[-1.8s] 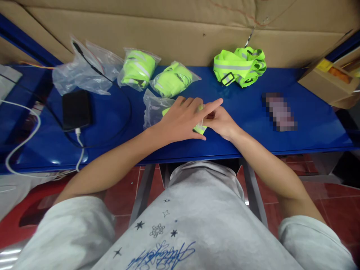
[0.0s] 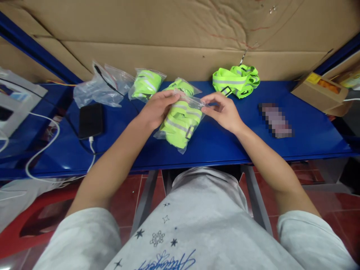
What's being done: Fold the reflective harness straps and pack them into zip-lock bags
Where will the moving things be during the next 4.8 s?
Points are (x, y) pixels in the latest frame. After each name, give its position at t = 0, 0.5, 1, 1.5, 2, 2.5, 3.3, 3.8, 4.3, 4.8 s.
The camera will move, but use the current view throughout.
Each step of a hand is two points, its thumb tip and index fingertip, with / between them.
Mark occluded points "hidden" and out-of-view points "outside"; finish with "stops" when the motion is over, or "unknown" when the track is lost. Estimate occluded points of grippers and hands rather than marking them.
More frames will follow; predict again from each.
zip-lock bag with folded neon harness: (181, 121) (180, 117) (183, 120) (185, 125) (188, 129) (191, 133) (194, 137) stops
left hand: (183, 95)/(184, 98) (177, 84)/(179, 90) (178, 86)/(184, 88) (184, 91)/(189, 94) (191, 101)/(190, 103) (194, 106)/(196, 106) (200, 108)/(201, 109) (202, 110)/(203, 112) (200, 110)/(198, 114) (202, 114)/(197, 115)
right hand: (200, 108)/(201, 103) (199, 106)/(208, 110) (201, 107)/(209, 110) (203, 111)/(207, 112) (201, 113)/(207, 113) (201, 116)/(205, 115) (200, 117)/(205, 116) (196, 116)/(205, 116) (194, 117)/(203, 117) (195, 116)/(200, 117)

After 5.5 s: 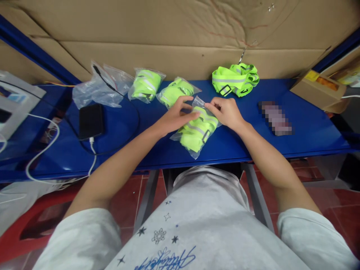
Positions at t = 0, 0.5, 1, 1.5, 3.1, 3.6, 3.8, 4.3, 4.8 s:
zip-lock bag with folded neon harness: (197, 130) (196, 100) (188, 89) stops
neon reflective harness: (228, 81) (225, 78) (230, 85) hidden hidden (235, 101) (223, 102) (212, 108) (211, 109)
left hand: (200, 115)/(194, 100) (201, 121)/(208, 114) (222, 106)/(229, 79) unknown
right hand: (204, 104)/(213, 112) (215, 88)/(221, 65) (233, 64)/(234, 57) (243, 90)/(245, 76) unknown

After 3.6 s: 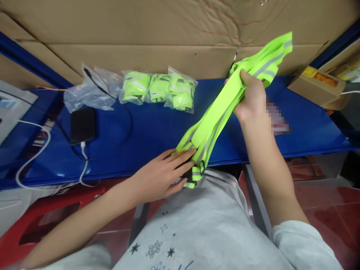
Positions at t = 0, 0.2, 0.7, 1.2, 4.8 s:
neon reflective harness: (228, 101) (217, 102) (201, 109) (202, 111) hidden
left hand: (185, 176)/(195, 164) (176, 169)/(184, 162) (177, 154)/(179, 142) (184, 153)/(188, 142) unknown
right hand: (238, 69)/(222, 77) (227, 67)/(217, 71) (186, 150)/(184, 124) (186, 158)/(187, 137) unknown

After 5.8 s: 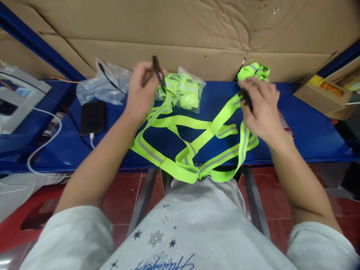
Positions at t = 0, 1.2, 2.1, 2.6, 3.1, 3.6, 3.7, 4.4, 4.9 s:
left hand: (166, 72)/(159, 72) (198, 112)/(198, 105) (202, 113)/(202, 89) (207, 123)/(207, 101) (199, 99)/(190, 102) (198, 109)/(200, 109) (194, 104)/(199, 106) (206, 105)/(208, 104) (203, 105)/(205, 105)
right hand: (238, 103)/(235, 84) (210, 102)/(204, 87) (203, 108)/(205, 84) (201, 108)/(210, 74) (198, 108)/(193, 97) (205, 91)/(202, 101) (207, 92)/(205, 100) (211, 87)/(202, 98) (204, 93)/(195, 94)

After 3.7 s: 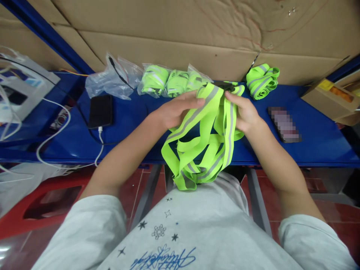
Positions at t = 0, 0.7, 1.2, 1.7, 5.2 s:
neon reflective harness: (205, 137) (209, 136) (208, 136) (206, 138) (225, 134)
left hand: (209, 102)/(211, 104) (218, 103)/(218, 103) (215, 103)/(215, 104) (219, 116)/(216, 105) (231, 135)/(234, 125)
right hand: (220, 90)/(216, 99) (224, 86)/(212, 96) (217, 91)/(206, 92) (210, 105)/(214, 78) (228, 88)/(230, 86)

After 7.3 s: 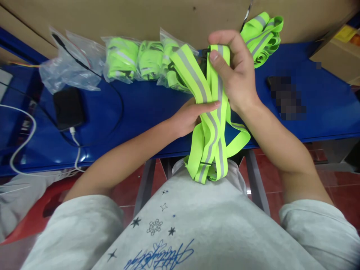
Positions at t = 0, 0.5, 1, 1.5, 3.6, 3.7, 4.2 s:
neon reflective harness: (211, 114) (210, 116) (204, 119) (212, 108) (209, 121) (206, 121) (209, 127)
left hand: (226, 101)/(224, 100) (225, 112)/(222, 102) (220, 113)/(219, 108) (228, 115)/(227, 116) (214, 88)/(210, 83) (213, 85)/(209, 84) (220, 101)/(216, 93)
right hand: (212, 51)/(208, 44) (204, 66)/(212, 66) (201, 101)/(191, 68) (208, 75)/(211, 84) (211, 57)/(213, 82) (206, 67)/(203, 74) (207, 96)/(207, 90)

